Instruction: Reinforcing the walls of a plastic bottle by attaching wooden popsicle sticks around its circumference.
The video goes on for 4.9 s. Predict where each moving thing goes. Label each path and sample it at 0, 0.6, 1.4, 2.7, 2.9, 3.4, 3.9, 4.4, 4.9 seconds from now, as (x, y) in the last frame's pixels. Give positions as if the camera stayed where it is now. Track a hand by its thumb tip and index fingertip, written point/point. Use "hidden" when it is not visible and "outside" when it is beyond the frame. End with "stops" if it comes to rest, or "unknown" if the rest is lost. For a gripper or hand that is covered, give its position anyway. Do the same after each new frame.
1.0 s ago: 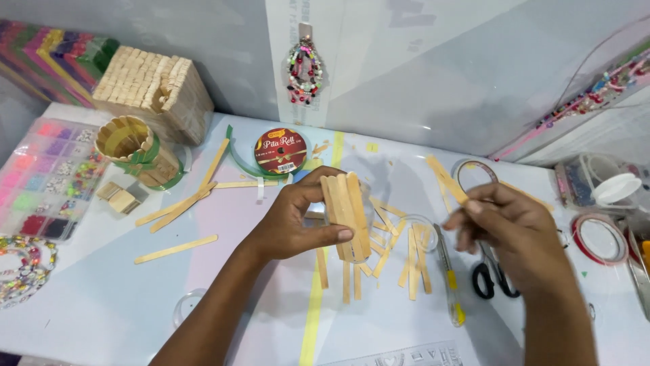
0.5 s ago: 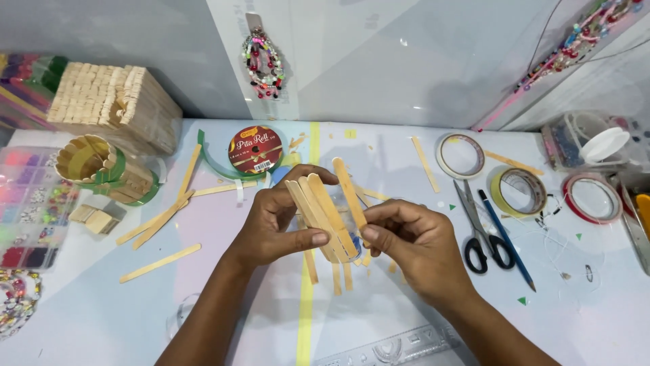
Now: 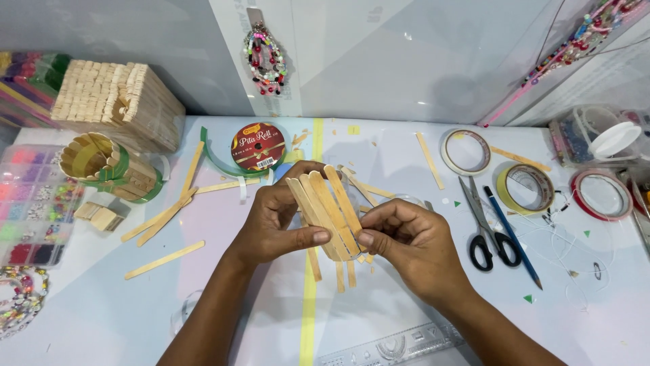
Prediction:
plastic bottle covered with popsicle sticks: (325, 216) (324, 216) (324, 215) (326, 216) (328, 217) (336, 229) stops
wooden popsicle stick: (345, 207) (349, 206) (343, 205) (343, 208) (346, 212) (354, 226) stops
left hand: (328, 235)/(332, 220) (329, 236)/(334, 218) (327, 234)/(336, 211) (329, 238)/(332, 214) (329, 241)/(334, 217) (334, 253)/(344, 224) (334, 253)/(343, 228) (336, 253)/(344, 226) (340, 250)/(340, 228)
right hand: (358, 238)/(362, 229) (360, 236)/(364, 228) (355, 235)/(360, 229) (356, 235)/(357, 225) (369, 228)/(371, 213) (342, 235)/(340, 219) (346, 243)/(346, 228) (342, 253)/(352, 232) (350, 244)/(356, 235)

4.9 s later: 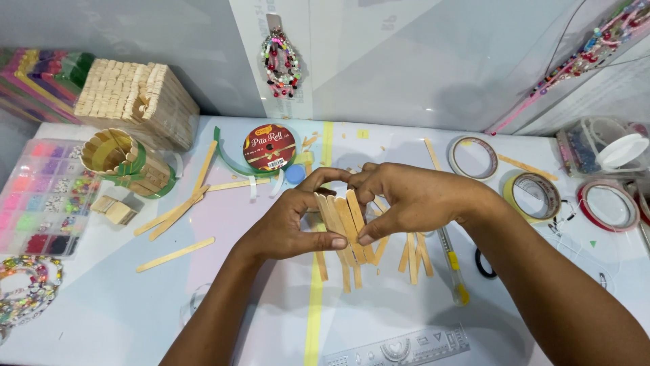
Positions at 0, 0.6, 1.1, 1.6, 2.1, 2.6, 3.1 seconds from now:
plastic bottle covered with popsicle sticks: (343, 226) (340, 223) (338, 221) (312, 196) (300, 192) (303, 201) (305, 207)
wooden popsicle stick: (361, 225) (356, 223) (355, 221) (316, 194) (302, 189) (308, 198) (311, 205)
wooden popsicle stick: (424, 250) (424, 250) (424, 250) (424, 250) (416, 246) (413, 246) (445, 218)
left hand: (348, 249)/(348, 228) (345, 236)/(344, 220) (349, 239)/(345, 225) (315, 213)/(314, 203) (302, 203)/(296, 198) (303, 211)/(300, 205) (303, 219)/(308, 215)
right hand: (358, 243)/(364, 234) (357, 238)/(360, 230) (353, 236)/(351, 228) (414, 230)/(418, 227) (421, 255)/(426, 257) (425, 256)/(423, 238) (452, 230)/(455, 240)

